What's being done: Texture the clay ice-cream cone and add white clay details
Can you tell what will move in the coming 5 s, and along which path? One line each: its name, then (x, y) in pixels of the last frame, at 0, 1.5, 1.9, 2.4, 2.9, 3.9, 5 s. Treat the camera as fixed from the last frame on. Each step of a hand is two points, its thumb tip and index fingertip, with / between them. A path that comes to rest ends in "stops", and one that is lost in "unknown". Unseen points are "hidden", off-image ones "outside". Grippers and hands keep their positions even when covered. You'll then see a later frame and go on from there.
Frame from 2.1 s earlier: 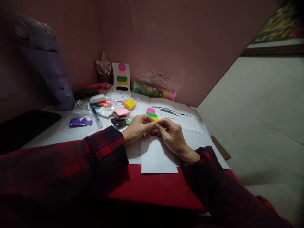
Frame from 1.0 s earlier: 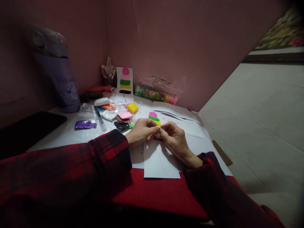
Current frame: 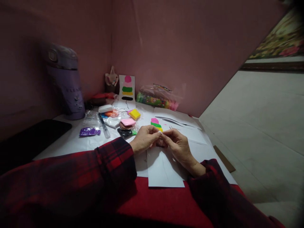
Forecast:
left hand: (163, 134)/(160, 136) (168, 136)/(163, 136) (164, 135)/(162, 135) (161, 129)/(160, 128) (166, 134)/(163, 136) stops

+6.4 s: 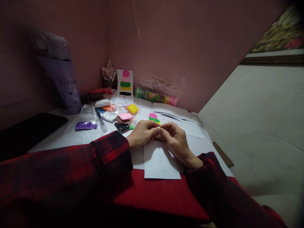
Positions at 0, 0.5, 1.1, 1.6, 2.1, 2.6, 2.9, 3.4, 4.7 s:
left hand: (162, 129)/(162, 131) (161, 132)/(161, 134) (162, 132)/(160, 136) (161, 133)/(159, 136) (160, 134)/(158, 137) (159, 135)/(158, 136) (159, 134)/(158, 136) (160, 133)/(159, 134) (162, 129)/(158, 129)

